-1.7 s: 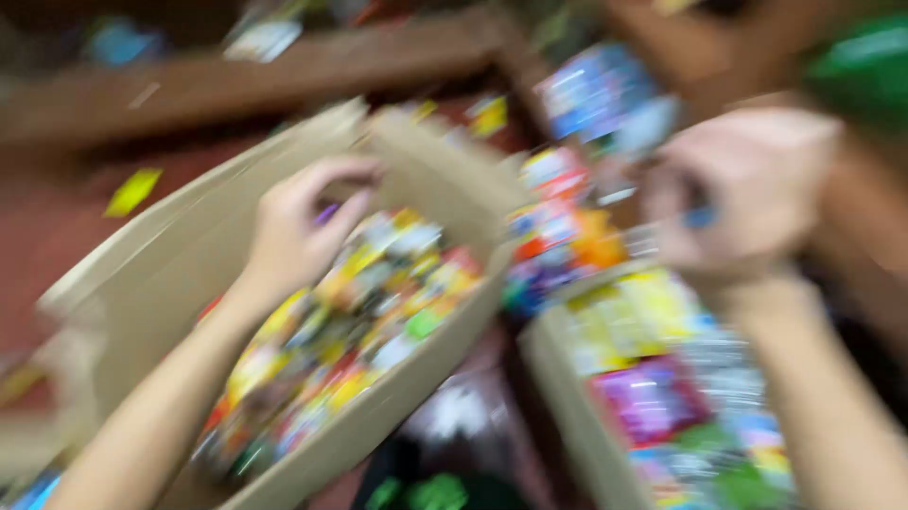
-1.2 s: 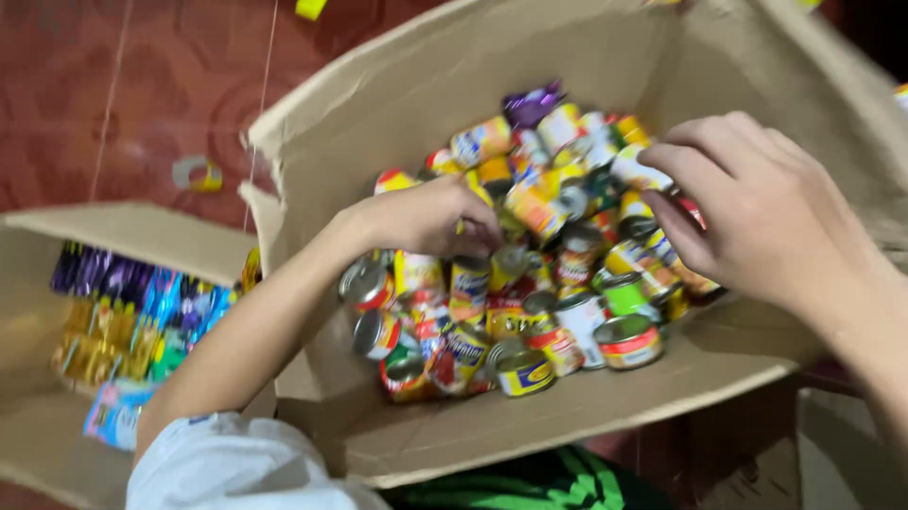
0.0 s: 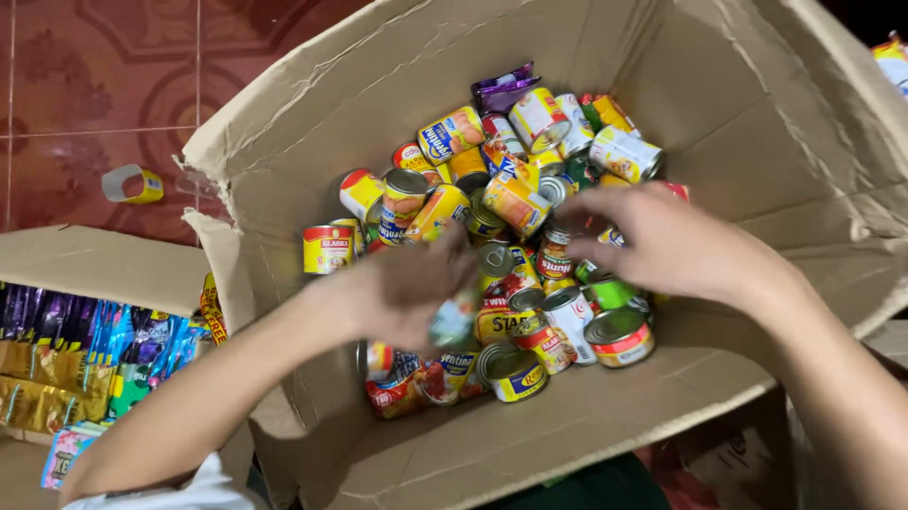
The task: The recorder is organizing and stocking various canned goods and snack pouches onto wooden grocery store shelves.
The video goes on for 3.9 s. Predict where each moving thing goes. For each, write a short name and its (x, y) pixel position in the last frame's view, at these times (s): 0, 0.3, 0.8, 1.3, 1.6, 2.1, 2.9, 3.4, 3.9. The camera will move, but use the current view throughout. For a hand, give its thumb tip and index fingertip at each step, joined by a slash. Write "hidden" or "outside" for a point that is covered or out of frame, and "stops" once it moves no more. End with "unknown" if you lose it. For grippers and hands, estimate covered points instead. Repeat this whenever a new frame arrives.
green 555 sardines can: (451, 320) (614, 272) hidden hidden hidden hidden hidden hidden hidden
left hand: (430, 373)/(465, 286) (567, 328)/(639, 200) outside unknown
right hand: (575, 251)/(564, 207) (621, 301)/(612, 220) outside unknown

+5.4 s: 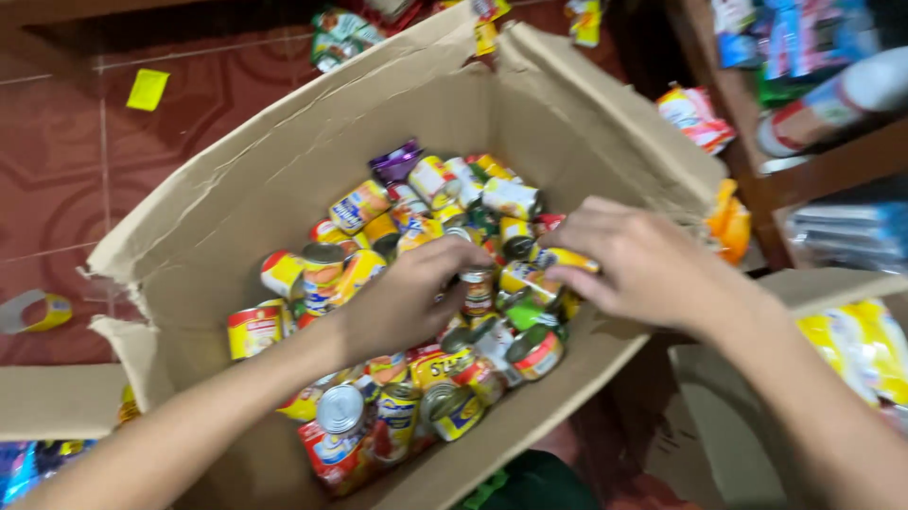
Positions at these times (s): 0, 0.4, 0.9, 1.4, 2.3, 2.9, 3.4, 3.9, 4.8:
green 555 sardines can: (528, 312) (528, 312) (528, 312) (528, 312) (439, 292) (421, 252) (763, 252) hidden hidden
left hand: (471, 287)/(490, 263) (381, 256)/(387, 229) (374, 276)/(378, 237) (365, 333)/(389, 251) (417, 344)/(419, 263) (421, 310)/(403, 219) (758, 279)/(783, 192) unknown
right hand: (558, 281)/(555, 250) (446, 205)/(433, 185) (514, 228)/(492, 205) (521, 235)/(507, 209) (447, 302)/(428, 275) (461, 245)/(443, 194) (836, 283)/(834, 234) unknown

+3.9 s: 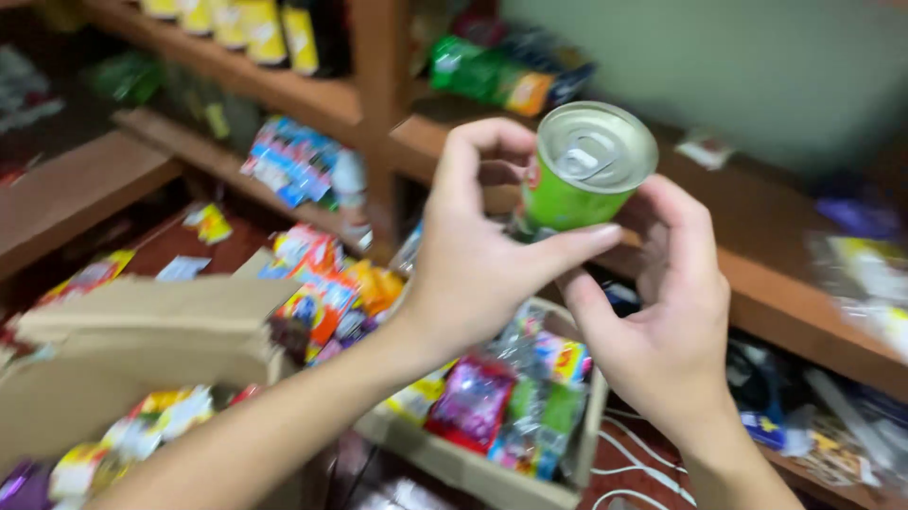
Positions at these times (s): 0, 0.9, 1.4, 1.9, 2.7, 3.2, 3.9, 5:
green 555 sardines can: (579, 177) outside outside outside outside outside hidden hidden
large cardboard box of cans: (149, 404) (149, 404) (149, 404) (149, 404) (149, 404) (149, 404) (149, 404) outside
left hand: (603, 238)/(531, 155) outside outside outside outside outside (395, 90)/(400, 43) outside
right hand: (568, 261)/(625, 173) outside outside outside outside outside (517, 267)/(519, 255) outside

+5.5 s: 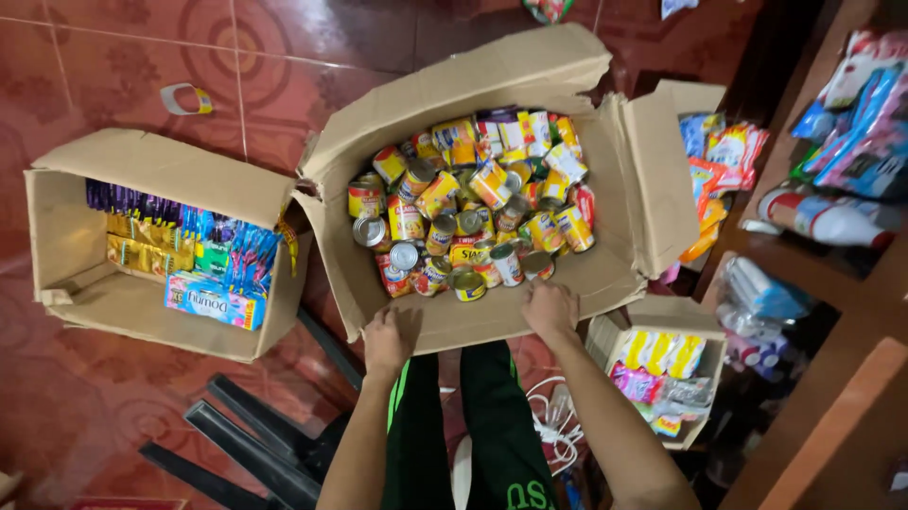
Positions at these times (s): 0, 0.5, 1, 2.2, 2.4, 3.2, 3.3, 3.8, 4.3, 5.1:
yellow Argentina can with red meat picture: (431, 276) (431, 276) (434, 269) (408, 290) (397, 345) (396, 435) (361, 439) outside outside outside
white Century tuna can: (506, 264) (506, 264) (502, 256) (486, 310) (509, 357) (516, 464) (492, 474) outside outside outside
left hand: (405, 335)/(394, 308) (465, 327)/(457, 323) (445, 292)/(424, 264) (423, 293)/(421, 269) (410, 342)/(420, 312) (352, 399)/(425, 387) (329, 406)/(401, 386) (236, 504)/(342, 484) outside outside
right hand: (529, 293)/(536, 289) (544, 301)/(554, 289) (494, 269)/(514, 243) (504, 258)/(469, 285) (544, 293)/(485, 312) (585, 440)/(520, 395) (574, 455)/(510, 398) outside outside outside

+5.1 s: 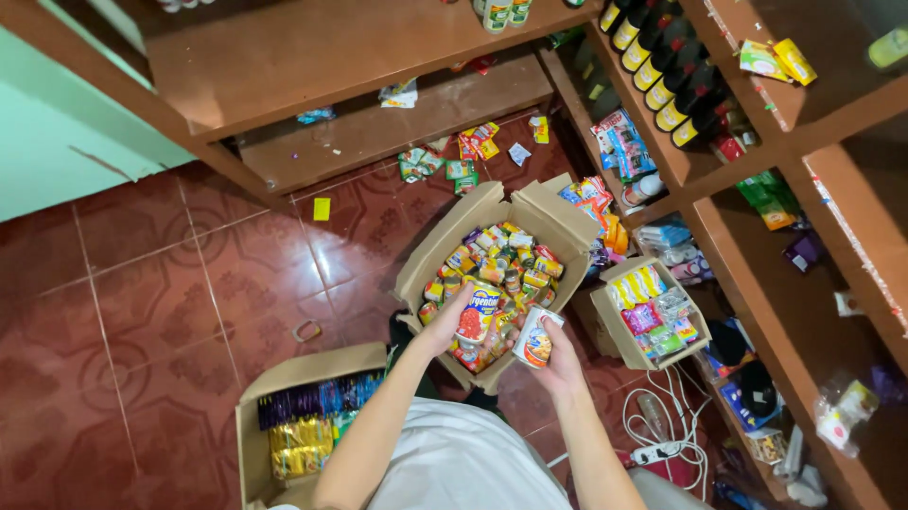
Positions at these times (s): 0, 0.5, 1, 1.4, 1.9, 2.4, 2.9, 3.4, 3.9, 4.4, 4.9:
yellow Argentina can with red meat picture: (478, 313) (430, 230) (464, 232) (499, 250) (593, 316) (615, 334) (625, 352) (666, 378) (809, 384) outside outside
white Century tuna can: (536, 337) (474, 248) (493, 255) (547, 277) (683, 342) (725, 377) (715, 404) (750, 449) outside outside outside
left hand: (468, 283)/(490, 305) (427, 201)/(446, 237) (470, 201)/(484, 233) (503, 215)/(521, 251) (593, 282)/(612, 306) (611, 302)/(624, 318) (636, 315)/(645, 357) (686, 342)/(692, 381) (826, 359)/(833, 372) outside outside
right hand: (549, 321)/(530, 308) (496, 250)/(489, 246) (510, 258)/(500, 255) (596, 290)/(549, 271) (714, 335)/(657, 309) (743, 362)/(685, 335) (732, 393)/(685, 360) (774, 451)/(728, 403) outside outside outside

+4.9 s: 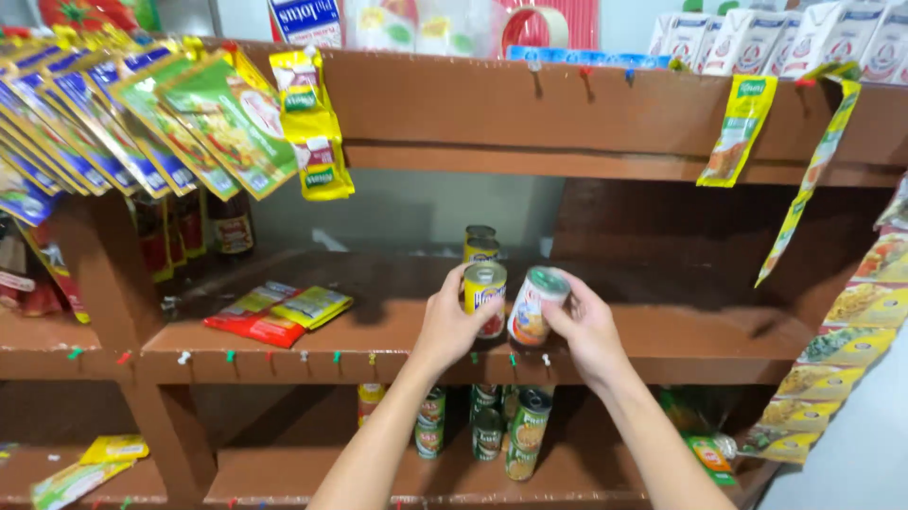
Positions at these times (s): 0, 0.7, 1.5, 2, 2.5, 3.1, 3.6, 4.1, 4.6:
yellow Argentina can with red meat picture: (485, 297) (471, 293) (476, 290) (474, 293) (484, 295) (516, 290) (515, 281) stops
white Century tuna can: (536, 306) (528, 289) (519, 268) (516, 270) (515, 251) stops
left hand: (499, 300)/(476, 264) (479, 315)/(453, 276) (482, 312)/(459, 271) (481, 313)/(458, 273) (484, 314)/(457, 305) (497, 334)/(501, 297) (510, 317)/(506, 294) stops
right hand: (543, 301)/(545, 268) (526, 302)/(533, 283) (516, 284)/(525, 270) (515, 284)/(525, 271) (515, 282)/(521, 281) (517, 302)/(530, 278) (523, 292)/(533, 292) (511, 300)/(525, 284) (511, 299)/(531, 298)

